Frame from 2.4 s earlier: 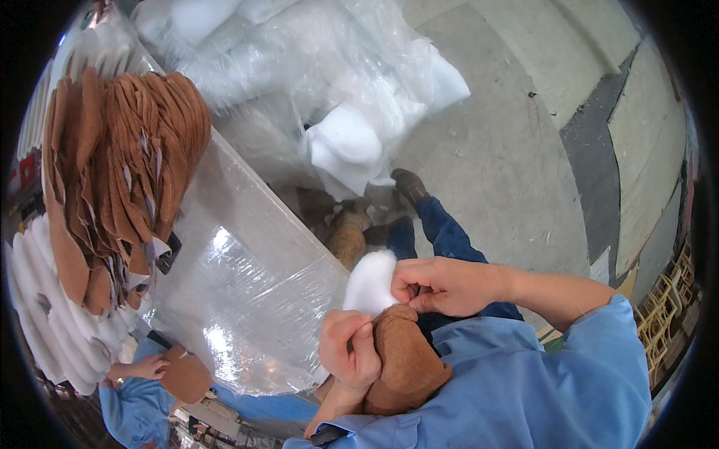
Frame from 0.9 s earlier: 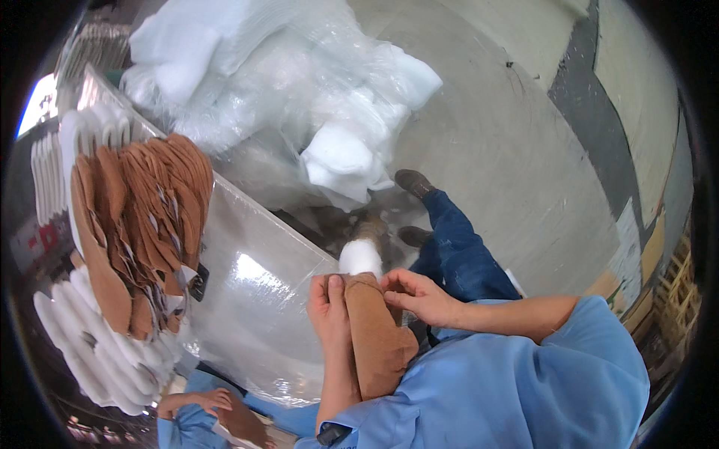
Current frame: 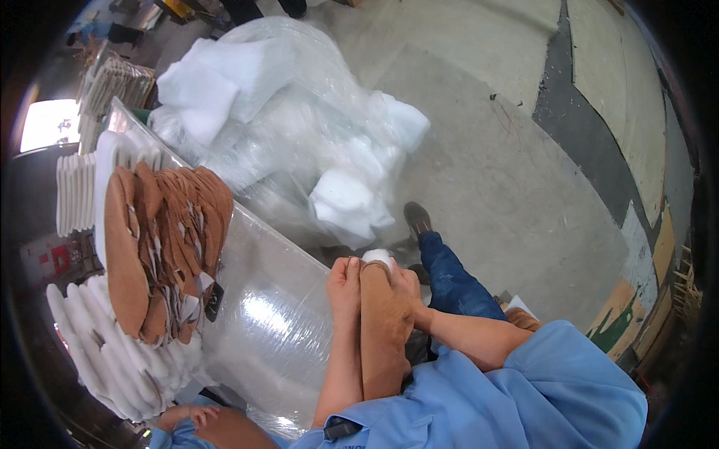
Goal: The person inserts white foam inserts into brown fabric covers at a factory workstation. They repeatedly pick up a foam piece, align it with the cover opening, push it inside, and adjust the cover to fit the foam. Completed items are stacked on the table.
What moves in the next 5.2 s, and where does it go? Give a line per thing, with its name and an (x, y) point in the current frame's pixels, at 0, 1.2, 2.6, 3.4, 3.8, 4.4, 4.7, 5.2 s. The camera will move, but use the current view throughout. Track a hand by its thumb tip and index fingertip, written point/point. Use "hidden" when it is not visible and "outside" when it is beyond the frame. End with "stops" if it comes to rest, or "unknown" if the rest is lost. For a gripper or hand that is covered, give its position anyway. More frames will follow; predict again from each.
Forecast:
brown fabric cover: (383, 331) (375, 337) (385, 337) (400, 340) (405, 345) (400, 345) stops
white foam insert: (377, 258) (386, 258) (389, 272) (397, 271) stops
left hand: (353, 257)/(362, 265) (367, 265)/(376, 263) (377, 292)/(386, 293) (390, 292)/(401, 291) (386, 290)/(404, 282) (390, 290)/(404, 293) (385, 291)/(403, 296) (383, 290)/(399, 295)
right hand: (389, 257)/(385, 282) (386, 281)/(388, 280) (394, 300)/(395, 305) (407, 287)/(408, 293) (414, 296)/(412, 299) (413, 302)/(414, 295) (411, 305)/(412, 306) (412, 299)/(404, 299)

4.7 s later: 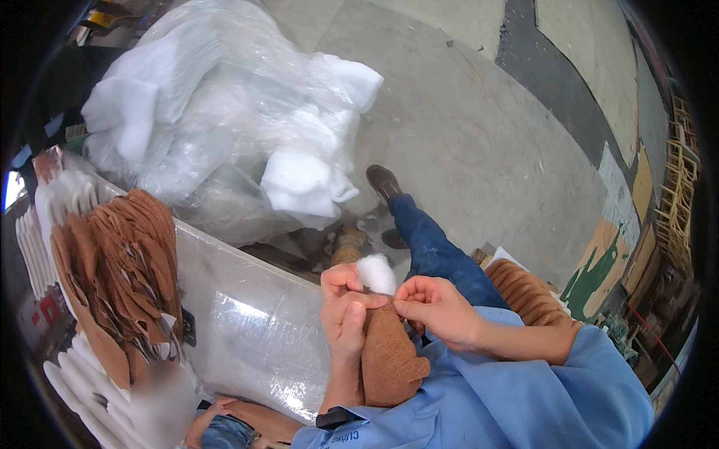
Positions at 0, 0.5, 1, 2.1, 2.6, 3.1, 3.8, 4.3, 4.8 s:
brown fabric cover: (391, 357) (388, 354) (391, 355) (378, 353) (381, 354) (380, 353) (382, 331) (412, 301) (414, 293)
white foam insert: (376, 275) (374, 273) (377, 271) (363, 275) (359, 276) (356, 274) (358, 255) (387, 225) (382, 220)
left hand: (359, 306)/(382, 301) (357, 306)/(377, 299) (365, 299)/(382, 292) (343, 316)/(365, 310) (340, 294)/(346, 287) (351, 288)/(349, 297) (345, 249)/(347, 267) (371, 217)/(376, 236) (366, 212)/(375, 228)
right hand: (393, 305)/(395, 306) (393, 300)/(384, 300) (391, 293)/(391, 301) (385, 274)/(379, 270) (382, 298)/(380, 294) (378, 295)/(385, 295) (369, 265)/(368, 274) (392, 236)/(390, 238) (389, 227)/(380, 230)

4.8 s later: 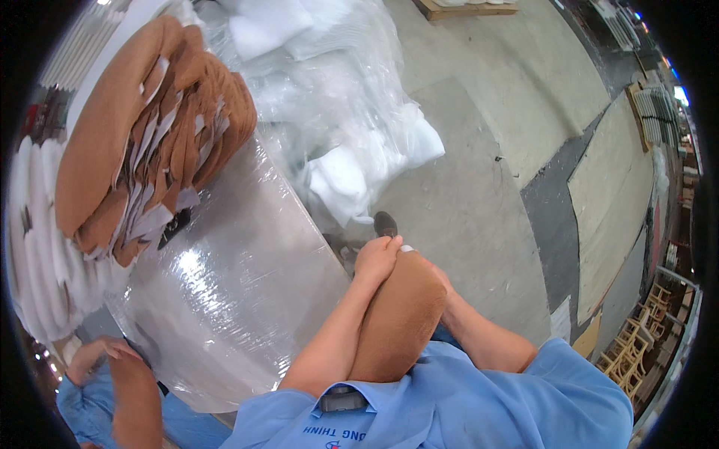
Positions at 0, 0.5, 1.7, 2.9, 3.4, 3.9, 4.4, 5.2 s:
brown fabric cover: (399, 317) (396, 318) (361, 319) (333, 304) (326, 326) (334, 325) stops
white foam insert: (407, 248) (410, 246) (398, 243) (225, 284) (304, 266) (378, 247) (363, 250) (359, 254)
left hand: (399, 236)/(393, 252) (391, 249)/(384, 256) (348, 286)/(334, 286) (314, 325)/(290, 303) (324, 325)/(327, 296) (326, 276)/(328, 270) (337, 243)/(329, 256) (323, 254)/(324, 260)
right hand: (412, 255)/(401, 254) (413, 261)/(399, 255) (394, 269)/(380, 273) (313, 298)/(307, 287) (342, 297)/(324, 292) (380, 289)/(366, 287) (385, 265)/(367, 268) (384, 263)/(379, 260)

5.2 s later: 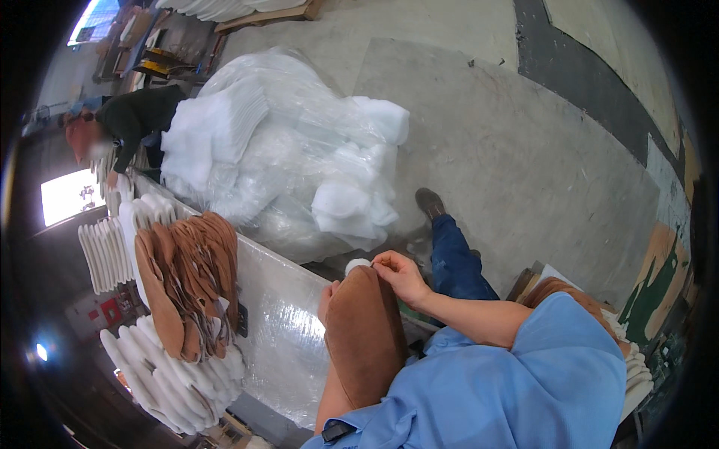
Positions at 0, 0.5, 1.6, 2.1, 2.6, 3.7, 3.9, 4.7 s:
brown fabric cover: (366, 335) (371, 334) (374, 333) (365, 335) (375, 325) (437, 309) (415, 315) (411, 323)
white foam insert: (357, 266) (379, 264) hidden hidden hidden hidden hidden hidden
left hand: (333, 282)/(343, 284) (347, 255)/(372, 262) (358, 263)/(370, 270) (386, 261)/(369, 270) (389, 251)/(383, 264) (407, 249)/(404, 263) (400, 252)/(400, 264) (397, 260)/(398, 271)
right hand: (374, 263)/(371, 262) (393, 241)/(391, 244) (371, 255)/(371, 261) (389, 263)/(381, 274) (393, 243)/(383, 262) (417, 265)/(422, 266) (400, 260)/(405, 268) (398, 255)/(406, 271)

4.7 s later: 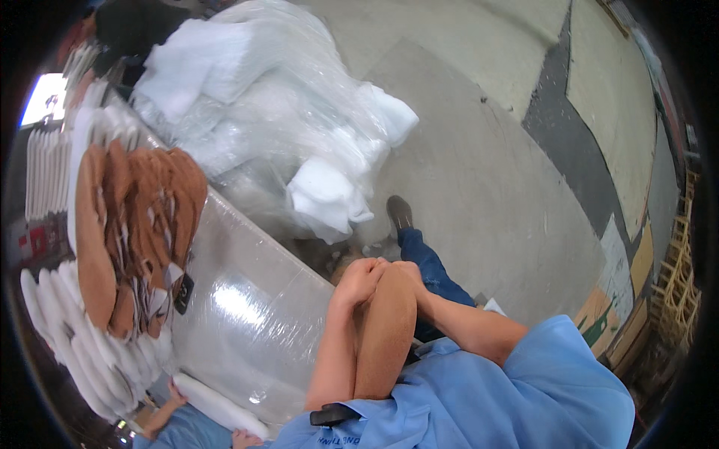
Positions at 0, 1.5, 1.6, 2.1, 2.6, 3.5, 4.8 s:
brown fabric cover: (385, 331) (386, 315) (378, 319) (353, 319) (332, 319) (374, 367) (354, 354)
white foam insert: hidden hidden hidden hidden (329, 360) (347, 406) (296, 273)
left hand: (386, 264)/(380, 275) (332, 317)/(330, 316) (317, 324)/(318, 322) unknown
right hand: (382, 258)/(386, 276) (372, 264)/(378, 248) (370, 264)/(374, 248) (376, 266)/(379, 247) (374, 264)/(375, 253) (352, 344)/(343, 320) (346, 336)/(328, 305)

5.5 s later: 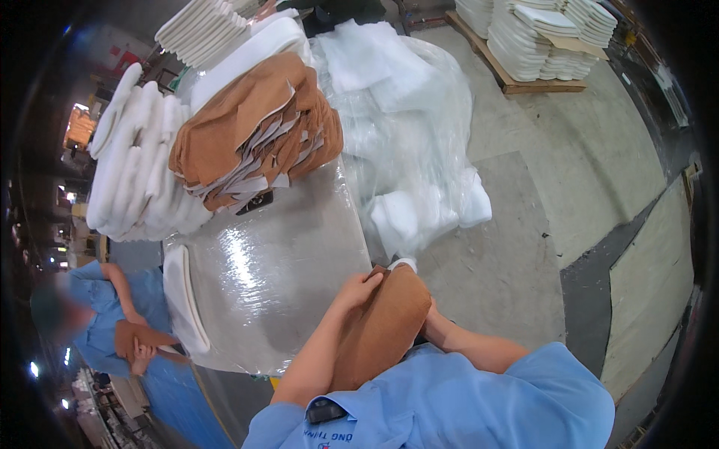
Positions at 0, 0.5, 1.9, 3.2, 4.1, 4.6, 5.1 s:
brown fabric cover: (384, 323) (399, 336) (392, 328) (379, 324) stops
white foam insert: (404, 264) (424, 279) (408, 274) (392, 285) (399, 290) stops
left hand: (378, 274)/(380, 280) (406, 269)/(398, 279) (401, 278)/(396, 283) (407, 303)/(404, 297) (413, 312)/(416, 303) stops
right hand: (405, 287)/(397, 284) (406, 291)/(400, 293) (417, 284)/(420, 273) (428, 297)/(422, 292) (418, 288)/(413, 289) (424, 293)/(417, 292) (428, 297)/(421, 297)

